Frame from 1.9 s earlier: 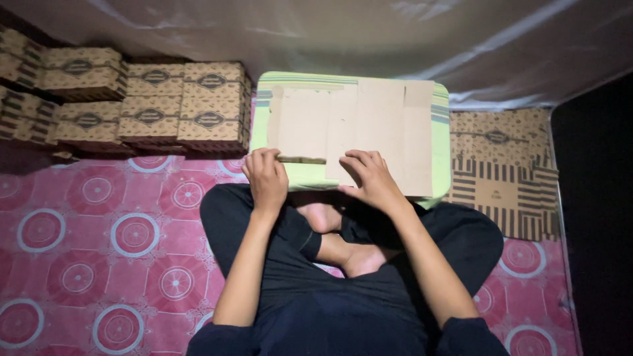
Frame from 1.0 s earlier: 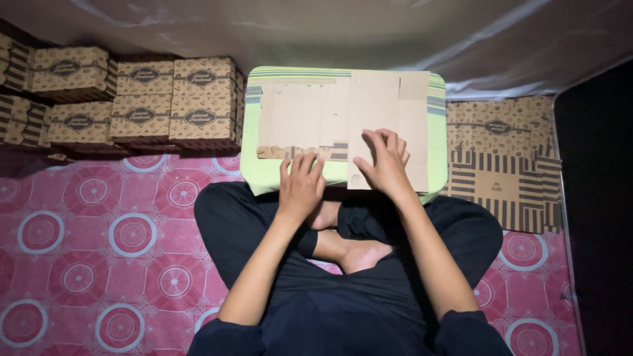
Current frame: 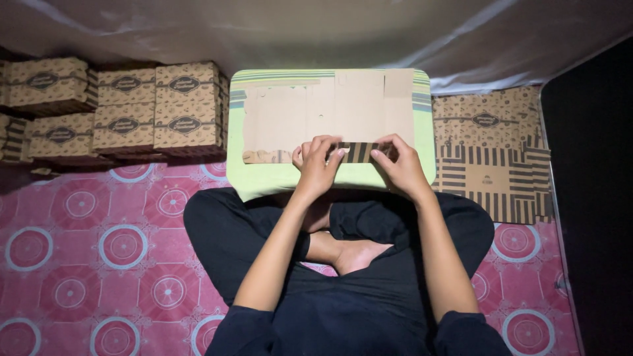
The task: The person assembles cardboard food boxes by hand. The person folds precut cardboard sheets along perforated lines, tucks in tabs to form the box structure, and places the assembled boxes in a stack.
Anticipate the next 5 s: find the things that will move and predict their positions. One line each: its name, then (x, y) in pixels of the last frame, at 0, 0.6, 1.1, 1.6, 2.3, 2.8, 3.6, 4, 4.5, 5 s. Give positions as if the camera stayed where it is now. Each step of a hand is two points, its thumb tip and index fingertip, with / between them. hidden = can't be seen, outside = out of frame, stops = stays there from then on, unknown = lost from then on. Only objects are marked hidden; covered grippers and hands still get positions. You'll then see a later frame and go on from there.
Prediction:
brown precut cardboard food box: (331, 119) (331, 121) (330, 122) (330, 120) (327, 125) (314, 157) (361, 136) (355, 142) (354, 142) (352, 137)
left hand: (344, 151)/(341, 144) (346, 152)/(344, 145) (374, 160)/(346, 148) (379, 162)/(345, 150) (359, 193)/(348, 184) (328, 228)/(292, 211) (263, 164)/(254, 126) (280, 164)/(277, 162) (292, 177)/(294, 168) (298, 184)/(300, 168)
right hand: (374, 154)/(377, 143) (365, 165)/(370, 146) (392, 192)/(396, 159) (387, 161)/(409, 130) (402, 172)/(405, 158) (374, 170)/(373, 157) (397, 146)/(397, 147) (392, 167)/(378, 177) (321, 198)/(315, 181) (308, 186)/(305, 170)

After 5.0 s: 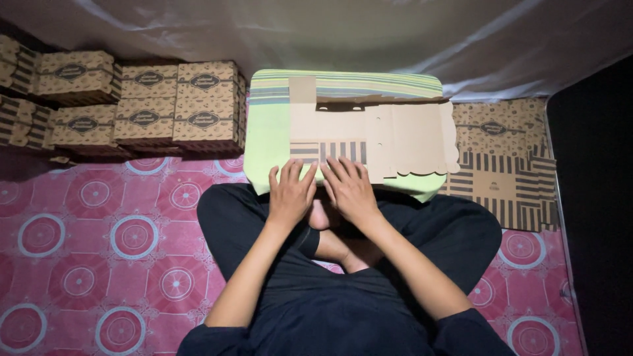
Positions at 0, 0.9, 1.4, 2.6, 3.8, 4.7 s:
brown precut cardboard food box: (368, 136) (370, 132) (371, 132) (370, 131) (366, 126) (351, 142)
left hand: (314, 180)/(316, 166) (315, 179)/(315, 165) (317, 185)/(316, 165) (321, 196)/(329, 165) (300, 167)/(293, 156) (395, 212)/(399, 209)
right hand: (324, 182)/(321, 167) (376, 163)/(373, 149) (380, 163)/(389, 138) (402, 163)/(411, 142) (456, 114)/(459, 108) (378, 84)/(367, 72)

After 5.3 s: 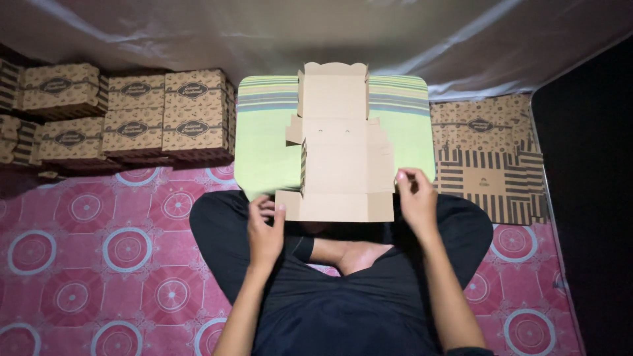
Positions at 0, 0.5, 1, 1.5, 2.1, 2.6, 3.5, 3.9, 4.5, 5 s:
brown precut cardboard food box: (334, 146) (334, 147) (335, 139) (333, 135) stops
left hand: (282, 206)/(265, 199) (308, 219)/(312, 203) (313, 183)/(306, 182) (300, 166)/(297, 171) (297, 170)/(298, 167) (298, 183)/(282, 160) (300, 180)/(296, 171) (301, 180)/(293, 170) (299, 178)/(296, 172) (305, 181)/(297, 170)
right hand: (401, 173)/(400, 171) (371, 226)/(385, 200) (377, 186)/(379, 181) (375, 176)/(378, 168) (299, 187)/(302, 181) (299, 188)/(300, 183) (303, 189)/(302, 181) (301, 190)/(301, 184) (306, 186)/(303, 185) (310, 179)/(309, 176)

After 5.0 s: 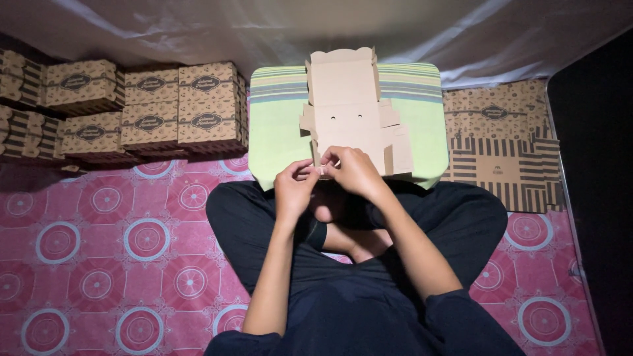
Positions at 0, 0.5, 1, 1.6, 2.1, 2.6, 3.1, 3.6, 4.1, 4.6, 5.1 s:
left hand: (320, 171)/(311, 160) (301, 165)/(303, 154) (390, 181)/(379, 164) (381, 177)/(378, 167) (379, 177)/(377, 166) (378, 177)/(377, 165) (379, 176)/(377, 165) (312, 134)/(289, 124) (307, 142)/(309, 121) (310, 139)/(318, 114) (317, 143)/(318, 110)
right hand: (325, 168)/(323, 166) (398, 150)/(398, 144) (390, 169)/(400, 153) (383, 168)/(393, 154) (382, 166)/(389, 158) (384, 164)/(386, 160) (378, 165)/(379, 160) (396, 142)/(403, 134) (377, 137)/(382, 114) (374, 143)/(369, 113) (371, 140)/(371, 120)

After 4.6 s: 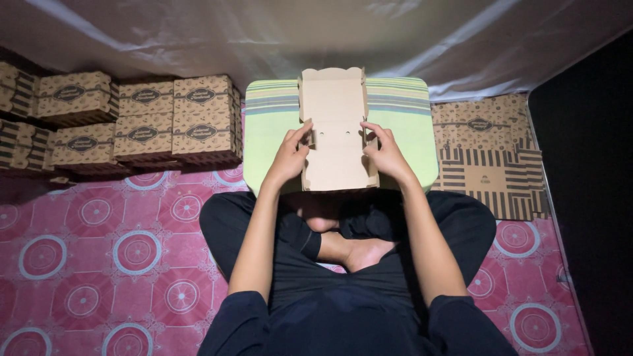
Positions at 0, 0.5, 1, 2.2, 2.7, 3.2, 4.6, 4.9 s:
brown precut cardboard food box: (335, 135) (336, 137) (338, 144) (340, 148) (337, 147) (343, 148) (351, 150) (353, 150)
left hand: (304, 149)/(312, 124) (311, 152)/(312, 120) (317, 147)/(315, 130) (310, 146)/(306, 142) (305, 167)/(304, 137) (306, 154)/(296, 137) (316, 156)/(315, 150) (319, 152)/(316, 141)
right hand: (367, 152)/(361, 123) (364, 149)/(364, 130) (366, 143)/(372, 119) (372, 143)/(371, 138) (308, 152)/(311, 147) (318, 152)/(314, 148) (325, 154)/(321, 150) (397, 152)/(396, 145)

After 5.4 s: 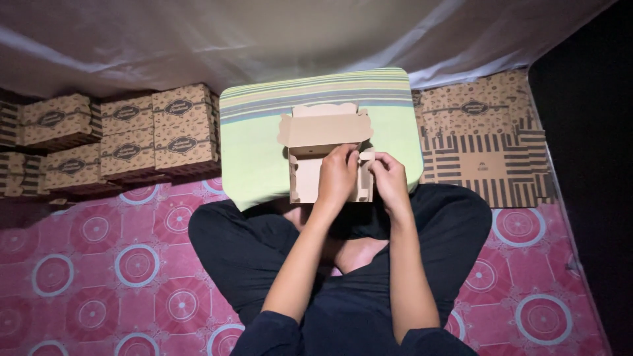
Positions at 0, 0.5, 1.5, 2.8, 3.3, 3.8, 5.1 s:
brown precut cardboard food box: (328, 153) (329, 155) (325, 157) (309, 144) (309, 154) stops
left hand: (355, 152)/(358, 149) (355, 160)/(359, 152) (357, 167)/(360, 155) (277, 129)/(276, 116) (278, 132)/(281, 127) (282, 137)/(284, 130) (296, 146)/(292, 132)
right hand: (371, 163)/(365, 155) (366, 154)/(364, 156) (364, 158)/(360, 156) (282, 101)/(294, 82) (295, 131)/(295, 124) (298, 138)/(295, 133) (308, 135)/(309, 132)

